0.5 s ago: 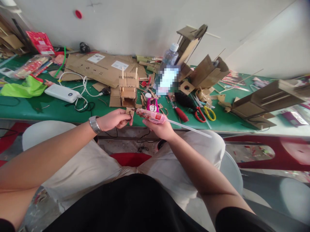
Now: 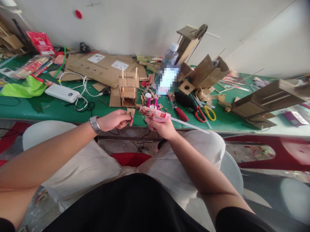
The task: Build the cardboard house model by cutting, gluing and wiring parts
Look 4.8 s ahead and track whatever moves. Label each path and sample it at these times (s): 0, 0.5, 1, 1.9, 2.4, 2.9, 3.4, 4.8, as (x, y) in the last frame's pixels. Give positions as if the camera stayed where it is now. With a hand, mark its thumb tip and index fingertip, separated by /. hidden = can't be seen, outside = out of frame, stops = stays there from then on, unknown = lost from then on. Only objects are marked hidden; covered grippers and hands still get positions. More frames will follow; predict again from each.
pink hot glue gun: (156, 115) (154, 115) (154, 115) (154, 116) (154, 116) (154, 116) (153, 117) (163, 112)
left hand: (135, 119)/(130, 125) (134, 119)/(128, 124) (134, 118)/(128, 124) (133, 118)/(127, 124) (133, 119)/(126, 124) (132, 118)/(125, 123) stops
right hand: (144, 118)/(141, 110) (142, 120)/(140, 115) (143, 120)/(141, 116) (143, 120)/(140, 114) (142, 121)/(140, 114) (143, 121)/(140, 114) (144, 119)/(148, 120) (153, 111)/(159, 112)

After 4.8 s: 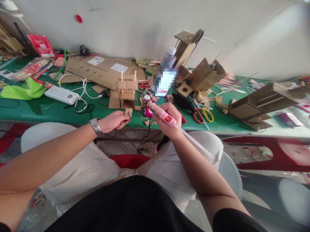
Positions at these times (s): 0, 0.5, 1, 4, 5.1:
pink hot glue gun: (162, 114) (222, 90) (221, 98) hidden (223, 113)
left hand: (133, 118)/(125, 123) (132, 116)/(125, 121) (132, 116)/(125, 121) (133, 118)/(125, 122) (139, 121)/(131, 124)
right hand: (152, 113)/(157, 114) (210, 87)/(210, 91) (214, 95)/(218, 98) unknown

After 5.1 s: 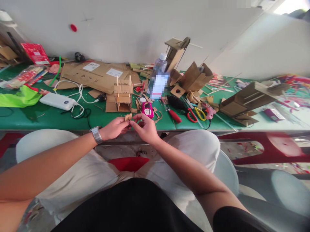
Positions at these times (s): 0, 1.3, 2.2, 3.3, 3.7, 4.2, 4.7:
small cardboard piece with black wire: (128, 118) (133, 124) (131, 125) (127, 117) (127, 118) (128, 121) (129, 121)
left hand: (135, 123)/(128, 126) (129, 133)/(135, 116) (131, 132)/(133, 123) (126, 123)/(127, 115) (127, 124)/(128, 114) (128, 128)/(128, 116) (130, 129)/(130, 117)
right hand: (130, 121)/(132, 120) (134, 123)/(135, 124) (133, 125)/(133, 126) (164, 99)/(164, 108) (135, 124)/(134, 121) (135, 124)/(133, 125) (134, 124)/(135, 126)

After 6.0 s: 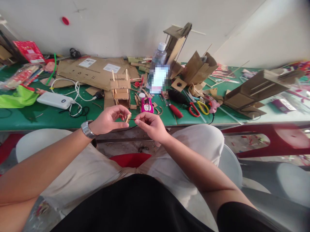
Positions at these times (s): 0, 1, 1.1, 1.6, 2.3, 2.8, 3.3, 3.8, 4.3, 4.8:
small cardboard piece with black wire: (127, 119) (129, 121) (129, 120) (131, 124) (128, 120) (128, 118) (124, 109) (123, 106) (124, 107) (123, 111)
left hand: (130, 126)/(129, 115) (130, 129)/(130, 117) (130, 128)/(130, 116) (131, 132)/(132, 120) (130, 128)/(130, 116) (130, 125)/(130, 115) (124, 114)/(124, 108) (124, 113)/(123, 104) (126, 114)/(124, 105) (128, 117)/(123, 107)
right hand: (133, 121)/(134, 121) (131, 124)/(136, 125) (129, 127)/(135, 128) (133, 125)/(133, 126) (133, 125)/(135, 127) (133, 127)/(135, 129) (144, 115)/(146, 126) (175, 78)/(189, 96) (160, 98)/(156, 96) (158, 103)/(155, 102)

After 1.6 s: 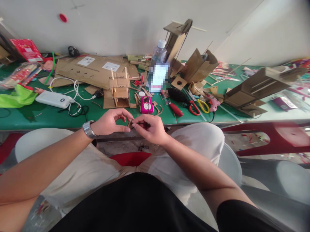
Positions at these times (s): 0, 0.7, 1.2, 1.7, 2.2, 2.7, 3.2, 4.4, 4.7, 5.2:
small cardboard piece with black wire: (130, 123) (128, 119) (128, 117) (123, 108) (123, 105) (123, 106) (122, 110) (120, 106) (120, 106) (122, 108)
left hand: (131, 131)/(132, 119) (130, 127)/(130, 115) (130, 124)/(129, 114) (124, 113)/(124, 107) (124, 112)/(122, 102) (125, 113)/(123, 103) (128, 116)/(123, 106) (115, 107)/(118, 104) (115, 107)/(119, 104) (122, 114)/(125, 104)
right hand: (133, 124)/(133, 125) (133, 124)/(135, 126) (133, 126)/(135, 128) (144, 114)/(145, 125) (175, 76)/(189, 94) (160, 96)/(156, 95) (158, 102)/(155, 100) (161, 97)/(160, 93) (164, 95)/(161, 91) (159, 97)/(156, 94)

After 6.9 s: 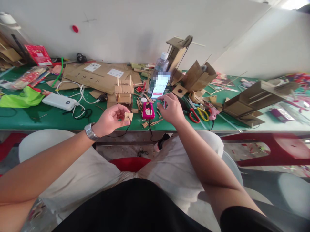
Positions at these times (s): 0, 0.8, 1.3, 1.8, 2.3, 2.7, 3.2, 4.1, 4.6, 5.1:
thin cardboard strip: (139, 105) (139, 105) (148, 99) (148, 99) (160, 107) hidden hidden hidden hidden hidden
tiny cardboard scrap: hidden hidden hidden hidden hidden (159, 107) (157, 99) (135, 119) stops
right hand: (159, 104)/(156, 100) (144, 113)/(143, 115) (151, 106)/(150, 108) (152, 107)/(149, 107) (161, 107)/(157, 104) (161, 108)/(158, 106) (160, 101)/(156, 100) (134, 120)/(136, 119) stops

